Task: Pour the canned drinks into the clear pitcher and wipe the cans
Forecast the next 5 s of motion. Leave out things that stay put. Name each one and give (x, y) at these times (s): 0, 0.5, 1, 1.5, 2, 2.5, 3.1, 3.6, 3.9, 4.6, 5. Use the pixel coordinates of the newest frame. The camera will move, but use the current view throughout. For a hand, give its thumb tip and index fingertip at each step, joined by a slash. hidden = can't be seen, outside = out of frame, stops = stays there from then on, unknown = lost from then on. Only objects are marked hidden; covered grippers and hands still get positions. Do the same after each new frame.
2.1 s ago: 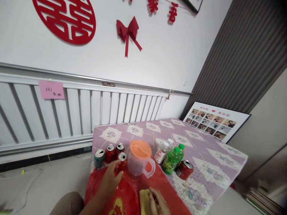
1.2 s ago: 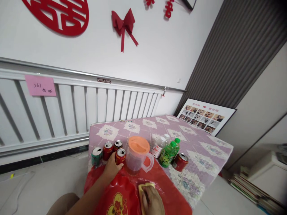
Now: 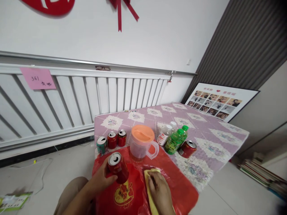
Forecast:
red drink can: (118, 167) (120, 178) (122, 179) (123, 178) (124, 178) (124, 177) (122, 176) (124, 175) stops
clear pitcher with orange lid: (141, 143) (141, 143) (141, 143) (141, 143) (141, 141) (154, 150) (156, 176) (152, 176) (151, 175) (149, 173) (150, 173)
left hand: (118, 176)/(118, 155) (117, 189)/(124, 166) (121, 190)/(120, 166) (120, 190)/(120, 167) (120, 191)/(120, 166) (121, 190)/(120, 166) (121, 186)/(117, 165) stops
right hand: (150, 176)/(147, 174) (150, 176)/(147, 174) (149, 176)/(147, 175) (159, 150)/(158, 146) (154, 140)/(153, 144) (173, 136)/(177, 148) (170, 156)/(177, 168) (157, 157)/(166, 166) (154, 156)/(164, 165) (149, 154)/(159, 162) (148, 154)/(157, 161)

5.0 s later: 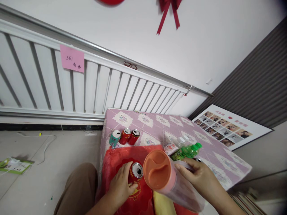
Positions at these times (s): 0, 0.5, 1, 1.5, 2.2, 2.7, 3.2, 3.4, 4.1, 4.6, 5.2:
right hand: (176, 163)/(183, 172) (174, 162)/(179, 171) (173, 163)/(177, 171) (173, 163)/(177, 171) (172, 162)/(177, 171) (172, 163)/(176, 170) (172, 162)/(176, 170) (172, 162)/(176, 170) (172, 162)/(175, 168) stops

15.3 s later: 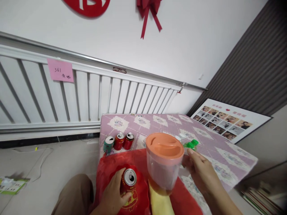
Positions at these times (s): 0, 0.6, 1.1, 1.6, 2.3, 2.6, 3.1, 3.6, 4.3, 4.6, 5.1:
folded yellow cloth: (161, 204) (161, 204) (161, 204) (161, 204) (165, 204) (161, 197) (154, 184) (143, 202) (142, 204) (143, 204) (141, 205)
left hand: (125, 192)/(124, 170) (122, 193)/(123, 171) (123, 193)/(123, 171) (125, 191)/(124, 170) (125, 192)/(123, 170) (125, 192)/(124, 170) (125, 192)/(123, 169) (125, 192)/(123, 168) (123, 195)/(125, 169) (122, 198)/(128, 170) (126, 194)/(126, 168)

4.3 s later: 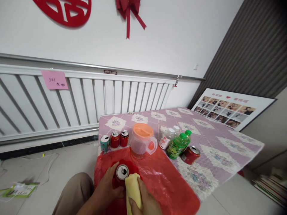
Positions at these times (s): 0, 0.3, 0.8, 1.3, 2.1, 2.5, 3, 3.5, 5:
folded yellow cloth: (133, 192) (134, 192) (132, 193) (131, 194) (132, 193) (131, 193) (132, 194) (131, 195) (142, 192)
right hand: (134, 200)/(135, 177) (136, 199)/(136, 178) (135, 203)/(134, 178) (134, 203)/(134, 178) (135, 201)/(136, 179) (134, 203)/(134, 179) (134, 202)/(134, 179) (134, 204)/(134, 180) (148, 184)/(146, 175)

